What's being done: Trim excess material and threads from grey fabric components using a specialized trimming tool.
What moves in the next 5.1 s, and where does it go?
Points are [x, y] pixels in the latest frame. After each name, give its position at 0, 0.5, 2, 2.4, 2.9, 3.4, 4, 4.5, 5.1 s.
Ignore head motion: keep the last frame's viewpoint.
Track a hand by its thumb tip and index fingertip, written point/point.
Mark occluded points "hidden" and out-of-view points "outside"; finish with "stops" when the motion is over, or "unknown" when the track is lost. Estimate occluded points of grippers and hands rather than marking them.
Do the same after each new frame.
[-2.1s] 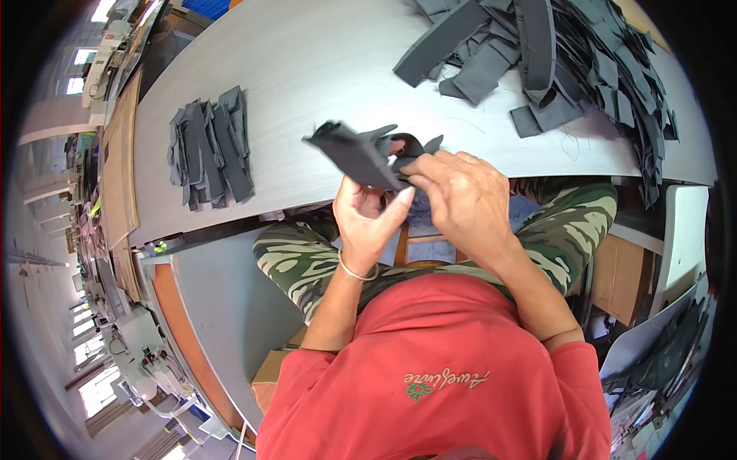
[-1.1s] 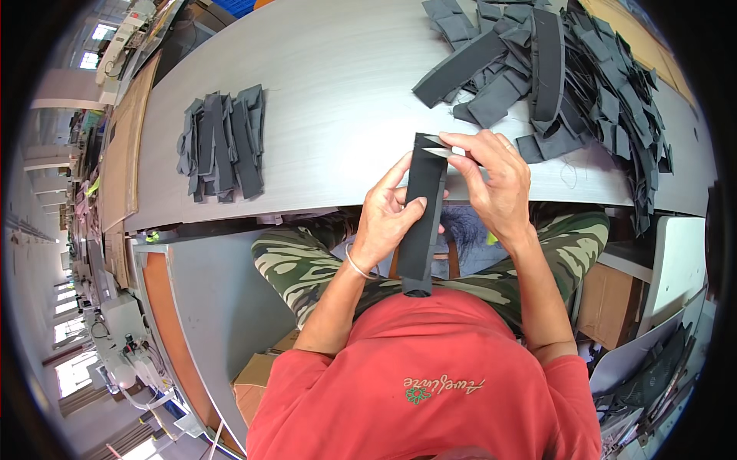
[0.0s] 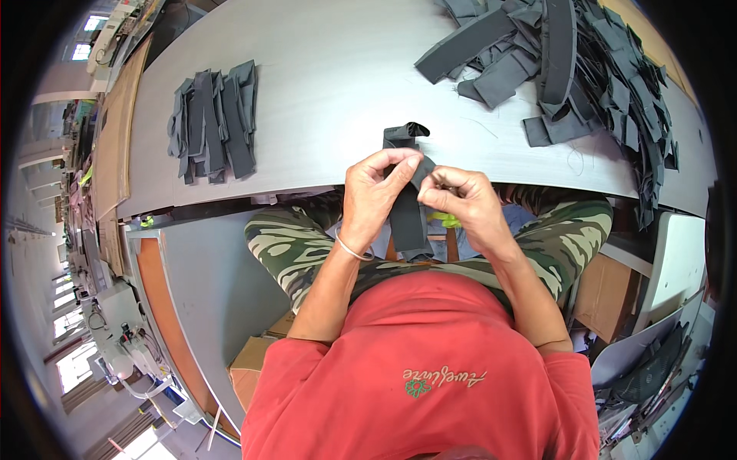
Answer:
grey fabric strip: [410, 193] [408, 189] [407, 176] [406, 177] [410, 179] [431, 188] [426, 179] [432, 185] [426, 203]
thread snips with yellow-green cord: [447, 192] [444, 191] [458, 174] [453, 176] [444, 176] [480, 156] [464, 189] [489, 149] [466, 152]
left hand: [412, 160]/[417, 153] [412, 161]/[413, 146] [416, 176]/[413, 156] [415, 180]/[413, 153] [418, 183]/[416, 157] [440, 210]/[413, 162] [418, 159]/[421, 174] [421, 186]/[413, 169] [433, 180]/[434, 156]
right hand: [421, 196]/[419, 198] [441, 202]/[435, 186] [456, 182]/[450, 169] [452, 183]/[447, 171] [449, 185]/[444, 171] [456, 155]/[455, 148] [461, 190]/[441, 163] [461, 150]/[460, 151] [437, 158]/[435, 152]

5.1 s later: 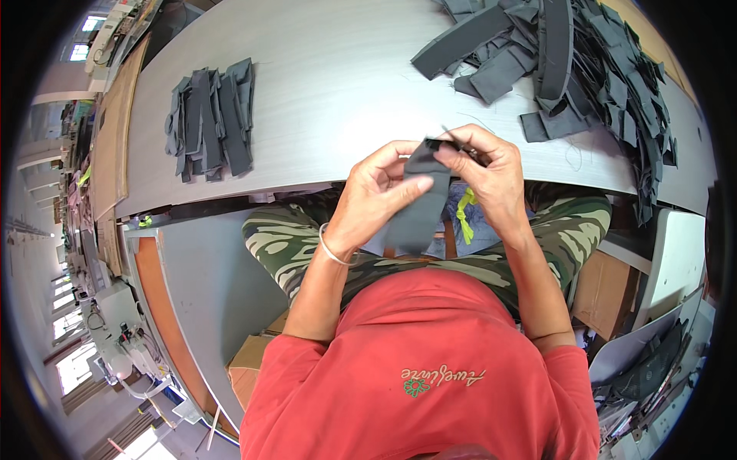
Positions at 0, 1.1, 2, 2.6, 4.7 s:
grey fabric strip: [423, 198] [421, 203] [428, 184] [422, 171] [424, 176]
thread snips with yellow-green cord: [463, 146] [434, 188] [473, 163] [456, 187] [468, 162]
left hand: [430, 174]/[430, 151] [416, 160]/[411, 193] [422, 149]/[419, 180] [408, 151]/[416, 147] [412, 160]/[417, 153]
right hand: [434, 152]/[432, 147] [448, 190]/[434, 174] [446, 172]/[447, 153] [461, 186]/[437, 158] [474, 171]/[457, 156]

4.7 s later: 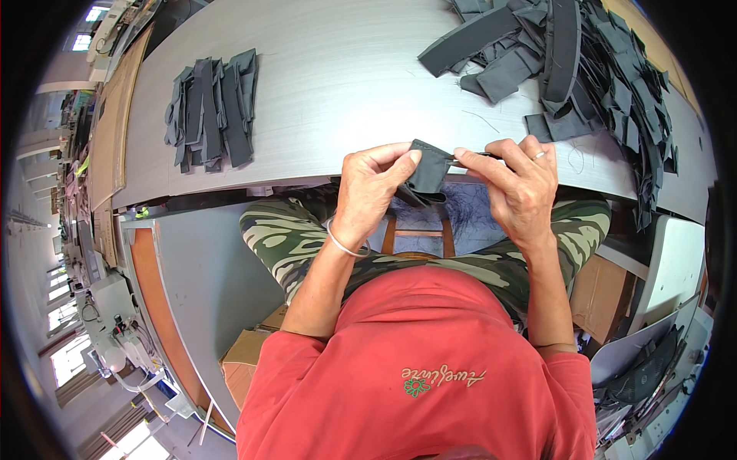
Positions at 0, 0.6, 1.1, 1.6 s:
grey fabric strip: [427, 172] [428, 175] [435, 185] [423, 132]
thread snips with yellow-green cord: [472, 160] [464, 162] [457, 169] [486, 174]
left hand: [416, 156]/[420, 150] [418, 159]/[422, 152] [427, 168]/[432, 163] [423, 179]/[431, 161]
right hand: [478, 170]/[462, 154] [476, 168]/[463, 155] [466, 168]/[453, 155] [456, 193]/[456, 158]

